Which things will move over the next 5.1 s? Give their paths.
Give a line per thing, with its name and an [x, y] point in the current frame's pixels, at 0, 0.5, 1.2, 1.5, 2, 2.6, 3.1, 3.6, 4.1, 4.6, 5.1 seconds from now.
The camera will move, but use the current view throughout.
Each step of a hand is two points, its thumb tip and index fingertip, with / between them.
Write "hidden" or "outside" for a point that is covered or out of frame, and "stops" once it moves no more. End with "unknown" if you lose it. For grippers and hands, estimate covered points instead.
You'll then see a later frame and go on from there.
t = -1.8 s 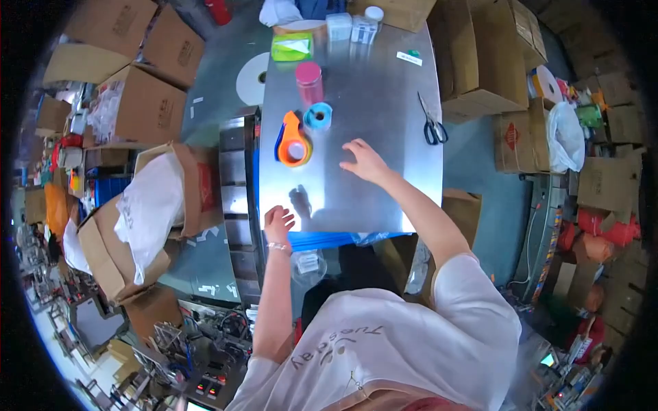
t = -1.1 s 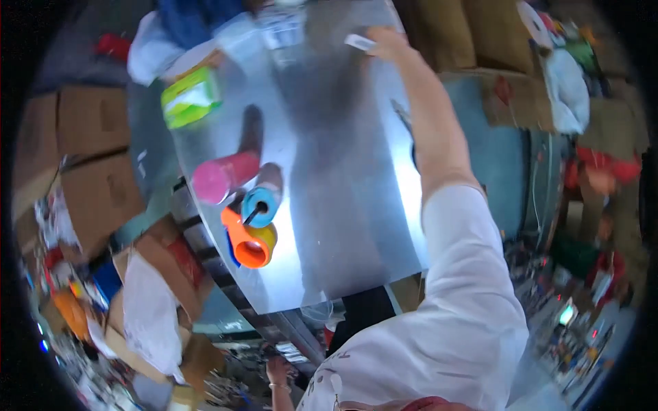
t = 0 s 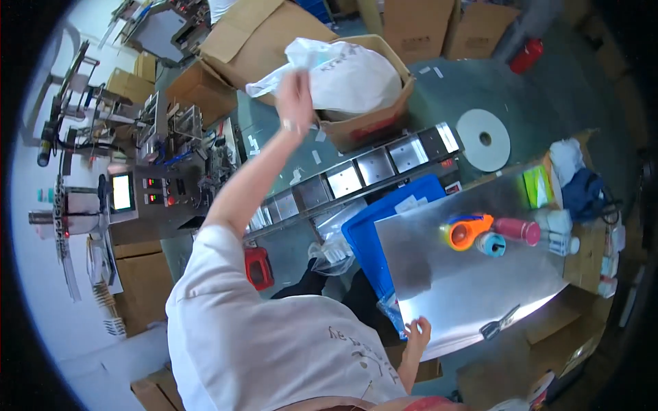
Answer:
left hand: [312, 81]/[312, 83] [204, 189]/[200, 185] [136, 194]/[127, 189] [137, 218]/[134, 225] [125, 201]/[126, 227] [129, 208]/[129, 230] [129, 209]/[130, 230] [128, 206]/[129, 225] [130, 207]/[129, 228] [188, 242]/[198, 244] [252, 264]/[267, 266]
right hand: [414, 320]/[421, 315] [371, 269]/[373, 267] [133, 195]/[131, 191] [110, 179]/[105, 173] [101, 185]/[100, 186] [126, 161]/[119, 158] [131, 119]/[120, 111] [122, 118]/[117, 107] [136, 126]/[128, 118] [168, 172]/[179, 181] [165, 169]/[177, 180]

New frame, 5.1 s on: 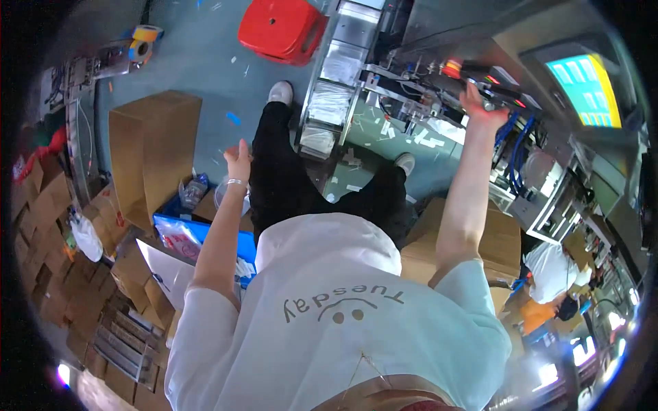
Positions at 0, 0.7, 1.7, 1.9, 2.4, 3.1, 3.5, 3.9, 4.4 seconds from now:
long white packet: hidden hidden hidden hidden hidden hidden hidden [382, 158] [387, 204]
left hand: [243, 139]/[238, 146] [284, 152]/[264, 146] [287, 155]/[268, 150] [287, 153]/[268, 148] [288, 145]/[271, 144] [293, 143]/[272, 141] [310, 139]/[308, 141] [302, 113]/[307, 112] [311, 83]/[313, 83]
right hand: [511, 104]/[479, 84] [431, 145]/[445, 135] [468, 125]/[472, 119] [468, 131]/[470, 124] [304, 64]/[307, 62] [348, 149]/[352, 149] [347, 133]/[350, 128] [380, 166]/[389, 166] [385, 207]/[391, 209]

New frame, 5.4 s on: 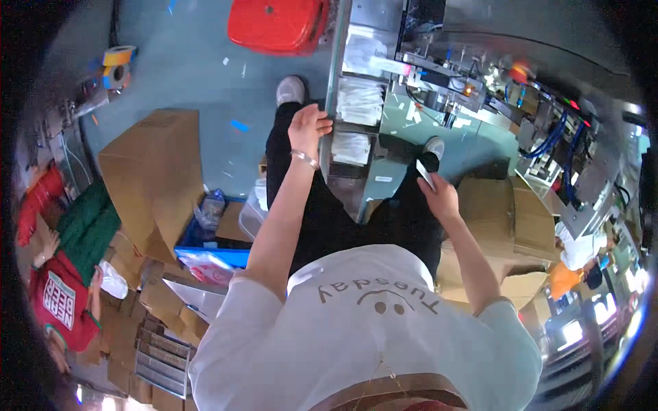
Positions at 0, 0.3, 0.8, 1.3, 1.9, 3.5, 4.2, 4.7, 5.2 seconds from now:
long white packet: [426, 175] [403, 206] [412, 323] [400, 327] [390, 330] hidden hidden hidden hidden
large white sack: [393, 328] [393, 328] [393, 328] [393, 328] [399, 316] [413, 291] [411, 318] [419, 343] [408, 329]
left hand: [315, 110]/[315, 108] [226, 119]/[227, 115] [290, 95]/[289, 88] [395, 125]/[388, 117] [376, 143]/[370, 137] [397, 177]/[386, 166] [352, 128]/[336, 124] [385, 142]/[378, 133] [365, 144]/[355, 139]
right hand: [420, 182]/[427, 185] [401, 212]/[410, 214] [416, 327]/[412, 326] [397, 319]/[395, 323] [407, 314]/[406, 313] [476, 284]/[480, 280] [427, 341]/[430, 332] [439, 340]/[430, 336] [384, 366]/[375, 377]

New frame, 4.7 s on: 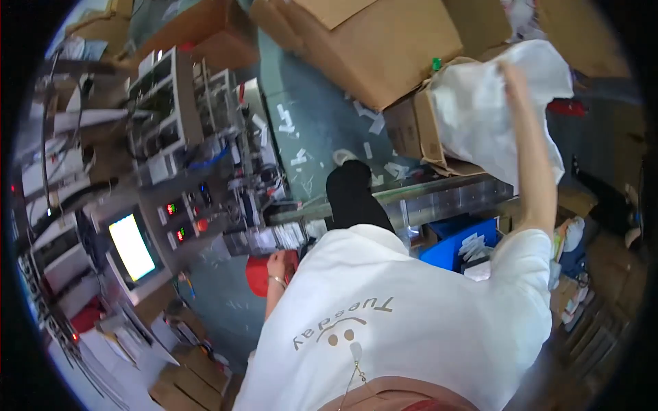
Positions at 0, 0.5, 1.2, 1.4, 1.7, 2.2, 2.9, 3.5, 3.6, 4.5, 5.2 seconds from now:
dark gray cloth: [90, 241] [90, 241] [90, 241] [90, 241] [90, 241] [90, 241] [132, 309] [233, 331] [229, 324] [210, 333] [177, 326]
left hand: [284, 249]/[285, 249] [290, 258]/[293, 260] [292, 254]/[293, 255] [287, 265]/[292, 267] [306, 281]/[310, 280] [325, 307]/[329, 305] [212, 319]/[210, 302] [214, 321]/[204, 316] [212, 319]/[204, 310] [197, 320]/[195, 308] [189, 300]/[181, 288]
right hand: [497, 57]/[499, 71] [584, 114]/[601, 130] [579, 105]/[582, 110] [553, 52]/[563, 49] [315, 150]/[287, 144] [137, 260]/[128, 260] [119, 297]/[123, 295] [199, 325]/[191, 311] [193, 314]/[190, 300] [190, 316]/[187, 309] [164, 273]/[181, 280]

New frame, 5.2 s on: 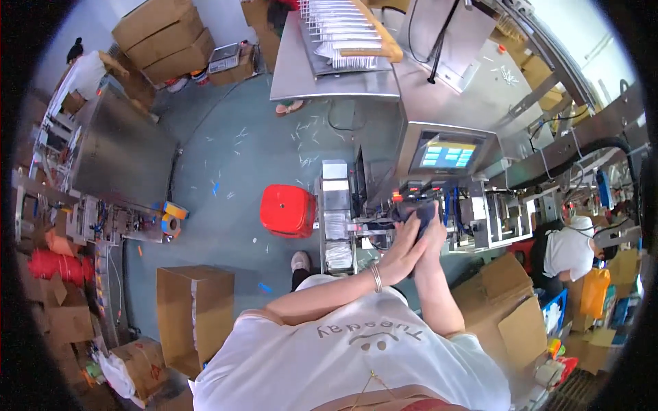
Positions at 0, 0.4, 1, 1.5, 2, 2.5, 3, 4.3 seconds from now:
dark gray cloth: [415, 218] [497, 109] [440, 77] [365, 50] [365, 50] hidden hidden hidden
left hand: [423, 237]/[418, 214] [334, 243]/[331, 237] [318, 316]/[319, 317] [269, 329]/[266, 327] [204, 270]/[207, 274] [180, 166]/[182, 169] [201, 87]/[203, 91] [184, 121]/[182, 123]
right hand: [437, 203]/[417, 210] [517, 102]/[518, 106] [360, 261]/[350, 258] [298, 197]/[308, 195] [277, 221]/[285, 235] [247, 171]/[253, 180] [245, 127]/[251, 132] [241, 144]/[241, 147]

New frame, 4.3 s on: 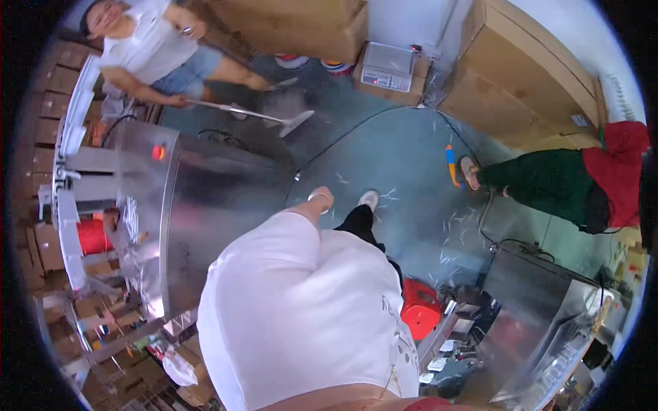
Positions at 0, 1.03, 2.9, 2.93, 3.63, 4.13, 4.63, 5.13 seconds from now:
left hand: [330, 202]/[324, 199] [356, 293]/[350, 291] [305, 287]/[304, 287] [306, 289]/[305, 289] [358, 270]/[355, 271] [392, 250]/[388, 250] [398, 202]/[394, 203] [409, 221]/[405, 225]
right hand: [417, 297]/[414, 295] [314, 365]/[311, 362] [366, 375]/[370, 373] [370, 377]/[375, 374] [494, 407]/[494, 408] [522, 389]/[526, 391] stops

